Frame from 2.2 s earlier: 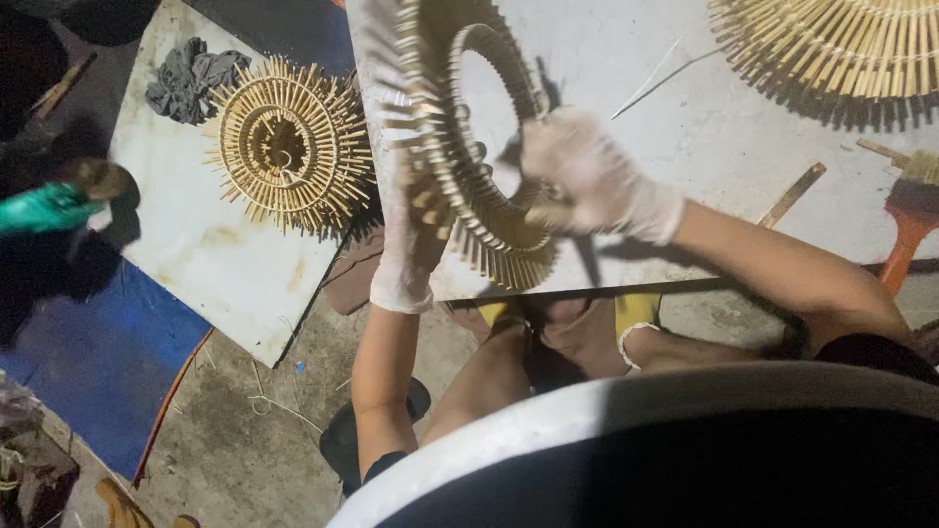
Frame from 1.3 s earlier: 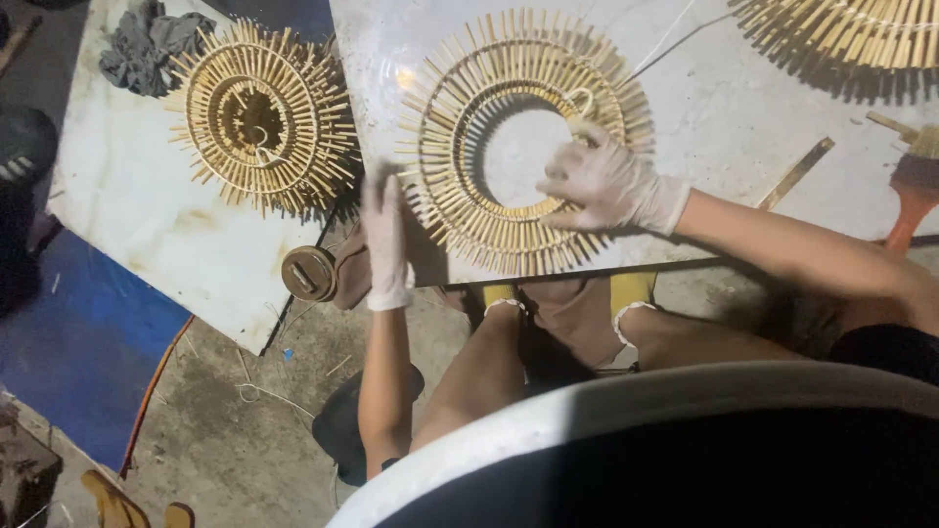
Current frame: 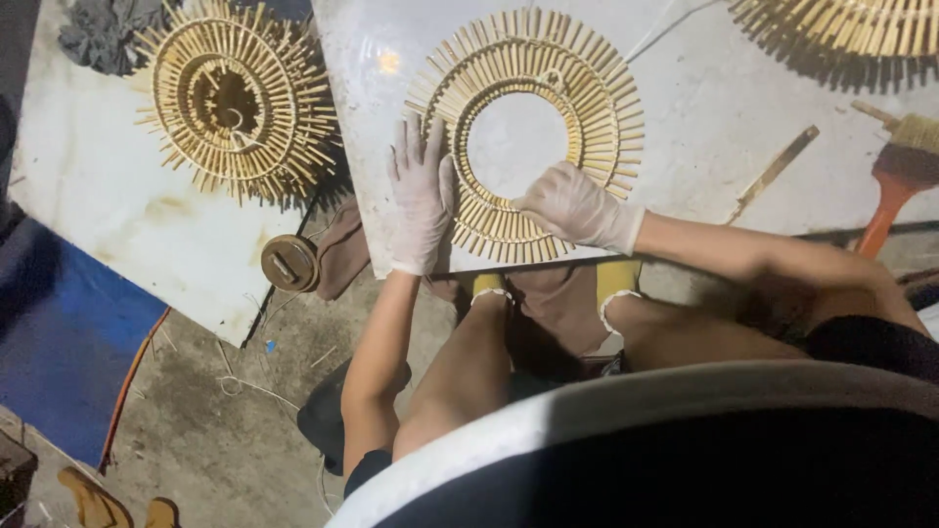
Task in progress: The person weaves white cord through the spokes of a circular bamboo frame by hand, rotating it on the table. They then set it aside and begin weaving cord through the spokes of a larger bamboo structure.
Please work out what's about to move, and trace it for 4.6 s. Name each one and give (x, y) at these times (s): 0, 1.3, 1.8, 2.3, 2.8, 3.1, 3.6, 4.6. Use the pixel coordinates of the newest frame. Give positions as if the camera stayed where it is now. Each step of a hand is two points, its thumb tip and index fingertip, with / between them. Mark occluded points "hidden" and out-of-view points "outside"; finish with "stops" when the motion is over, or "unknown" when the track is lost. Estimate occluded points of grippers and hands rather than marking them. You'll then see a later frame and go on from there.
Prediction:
circular bamboo spoke frame: (521, 141) (521, 139) (516, 151) (518, 141) (519, 144) (517, 92) (524, 166) (540, 165)
left hand: (449, 160)/(436, 120) (562, 150)/(539, 81) (531, 96)/(534, 62) (520, 124)/(507, 78) (470, 107)/(469, 90) (395, 86)/(354, 65) (374, 177)/(394, 167) (544, 122)/(532, 53)
right hand: (529, 219)/(516, 207) (587, 89)/(583, 54) (621, 63)/(641, 18) (607, 90)/(611, 55) (603, 54)/(621, 22) outside/(616, 20) (622, 228)/(586, 176) (544, 40)/(551, 39)

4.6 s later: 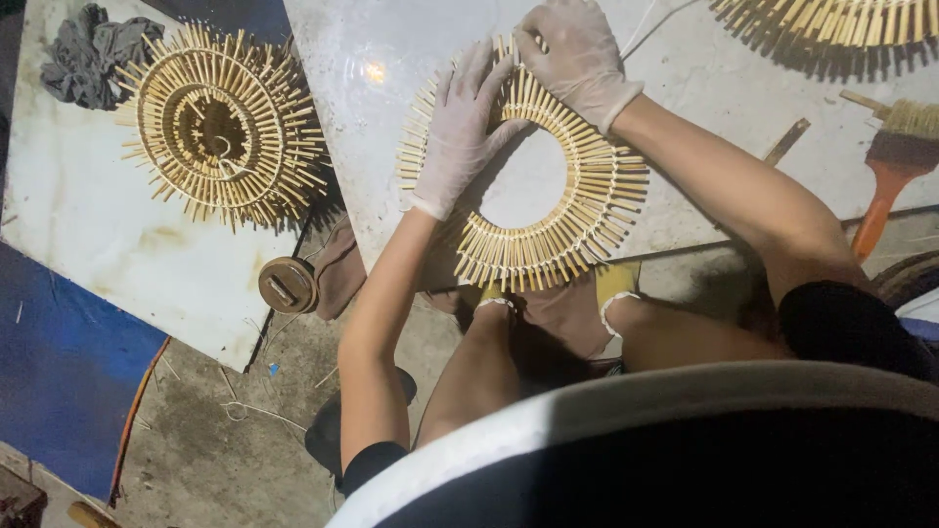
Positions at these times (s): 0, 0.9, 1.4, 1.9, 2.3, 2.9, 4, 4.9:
circular bamboo spoke frame: (524, 170) (534, 191) (538, 197) (537, 196) (535, 189) (546, 191) (558, 189) (566, 191)
left hand: (526, 125)/(507, 55) (520, 150)/(488, 83) (508, 157)/(477, 103) (519, 154)/(499, 91) (516, 149)/(499, 91) (521, 149)/(499, 94) (537, 140)/(519, 92) (536, 143)/(519, 97)
right hand: (521, 39)/(528, 37) (504, 69)/(506, 60) (536, 61)/(535, 45) (518, 77)/(507, 68) (508, 64)/(502, 52) (499, 71)/(488, 55) (523, 69)/(515, 61) (517, 73)/(515, 65)

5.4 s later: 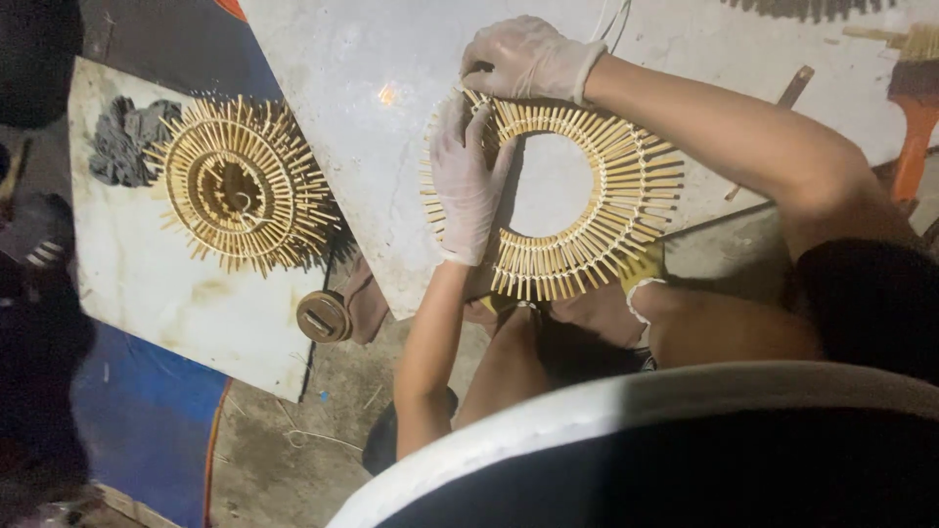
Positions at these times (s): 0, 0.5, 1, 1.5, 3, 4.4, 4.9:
circular bamboo spoke frame: (550, 183) (545, 182) (539, 184) (539, 182) (534, 190) stops
left hand: (513, 143)/(481, 106) (512, 141)/(481, 105) (512, 144)/(479, 106) (531, 139)/(506, 77) (511, 150)/(477, 100) (517, 150)/(483, 98) (521, 151)/(486, 102)
right hand: (469, 86)/(470, 76) (469, 82)/(463, 79) (477, 72)/(478, 65) (524, 57)/(517, 45) (478, 80)/(471, 73) (488, 87)/(484, 73) (501, 88)/(491, 74)

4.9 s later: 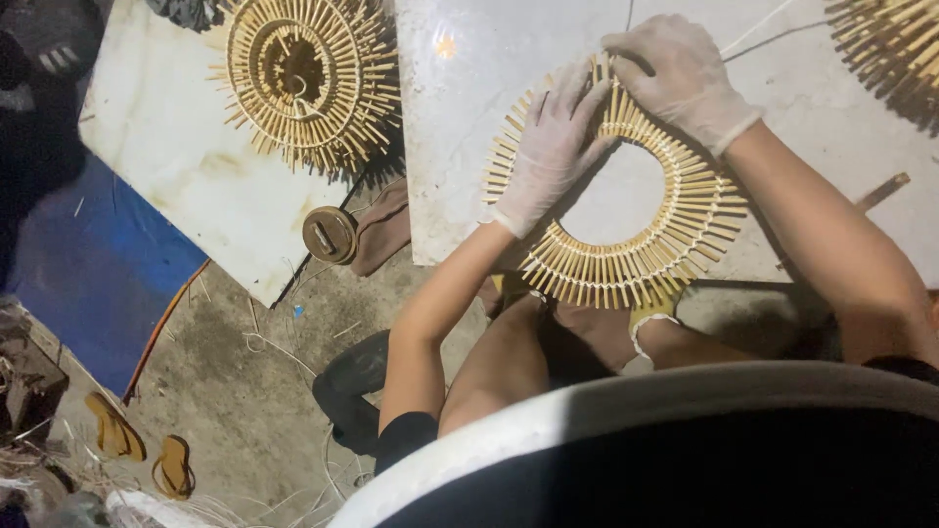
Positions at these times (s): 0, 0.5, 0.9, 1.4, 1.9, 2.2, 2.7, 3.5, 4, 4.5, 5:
circular bamboo spoke frame: (613, 186) (613, 184) (611, 183) (614, 170) (614, 170) (614, 170) (614, 170) (601, 168) (603, 171) (610, 178) (613, 174)
circular bamboo spoke frame: (298, 62) (298, 62) (298, 62) (298, 62) (199, 74) (100, 104) (284, 55) (325, 38) stops
left hand: (613, 141)/(603, 78) (630, 137)/(625, 66) (626, 140)/(620, 68) (379, 97)/(305, 64) (242, 65)/(184, 61) (169, 71)/(102, 87) (359, 73)/(298, 49) (615, 134)/(630, 49) (608, 131)/(615, 46) (599, 137)/(583, 60) (605, 129)/(591, 54)
right hand: (622, 69)/(616, 52) (658, 60)/(640, 50) (653, 59)/(640, 49) (716, 63)/(703, 44) (738, 50)/(725, 33) (745, 50)/(729, 30) (734, 43)/(720, 27) (666, 48)/(671, 28) (637, 49)/(643, 34) (600, 48)/(595, 43) (608, 45)/(607, 34)

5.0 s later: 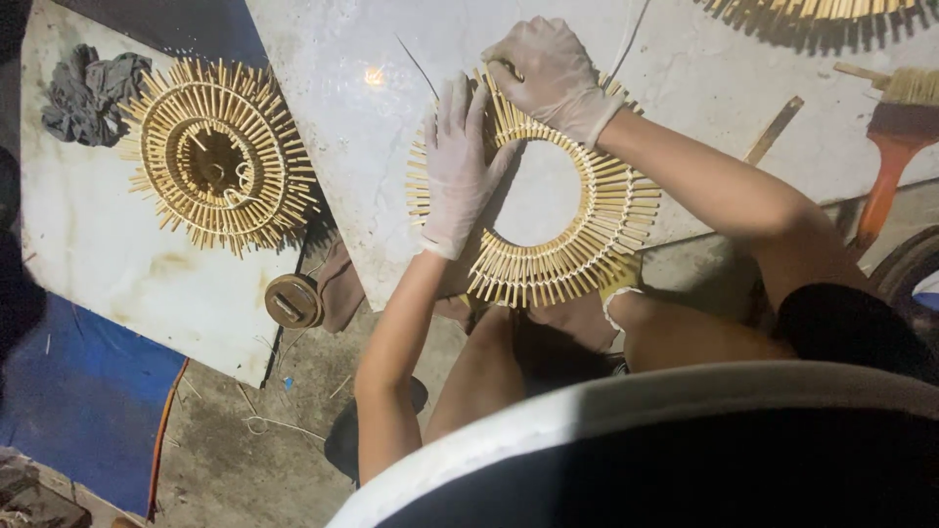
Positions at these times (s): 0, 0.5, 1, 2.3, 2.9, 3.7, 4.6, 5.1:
left hand: (518, 146)/(478, 84) (521, 145)/(494, 74) (505, 167)/(463, 114) (528, 145)/(498, 70) (511, 157)/(462, 96) (523, 155)/(496, 87) (524, 149)/(488, 80) (519, 150)/(475, 88)
right hand: (493, 70)/(489, 61) (517, 66)/(508, 54) (520, 66)/(505, 43) (527, 72)/(525, 52) (470, 95)/(464, 80) (520, 79)/(520, 60) (505, 72)/(498, 64) (481, 82)/(475, 69)

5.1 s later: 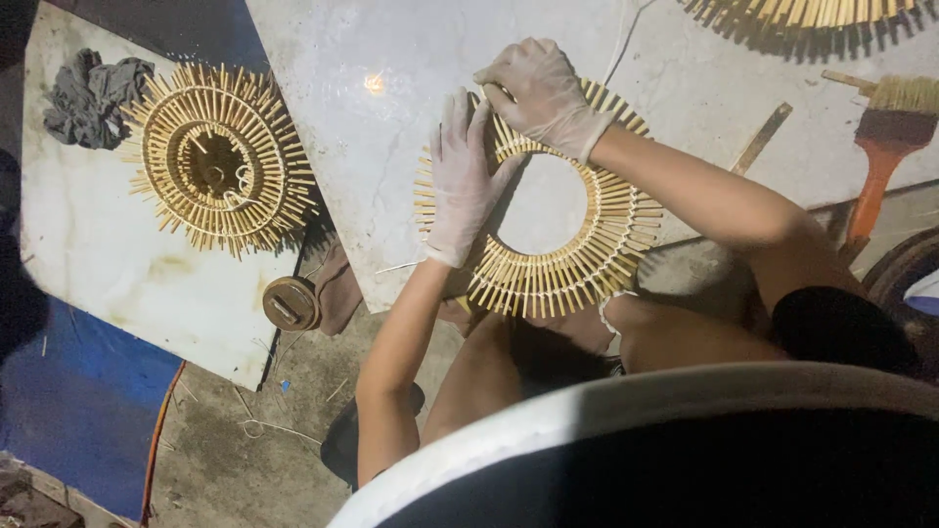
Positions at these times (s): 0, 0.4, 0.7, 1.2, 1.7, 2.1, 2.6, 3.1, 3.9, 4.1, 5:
circular bamboo spoke frame: (538, 199) (534, 199) (531, 198) (533, 200) (531, 195) (531, 194) (530, 192) stops
left hand: (522, 158)/(479, 97) (517, 158)/(476, 96) (523, 155)/(494, 93) (534, 157)/(526, 97) (517, 153)/(503, 102) (522, 153)/(503, 104) (525, 153)/(509, 91) (525, 148)/(509, 92) (507, 143)/(467, 89) (506, 144)/(467, 89) (521, 152)/(492, 81)
right hand: (486, 91)/(479, 79) (494, 86)/(489, 76) (510, 86)/(502, 69) (538, 80)/(538, 63) (504, 72)/(507, 67) (517, 76)/(512, 66) (518, 77)/(513, 57) (522, 62)/(529, 55) (473, 72)/(472, 66) (477, 81)/(471, 71) (518, 71)/(512, 52)

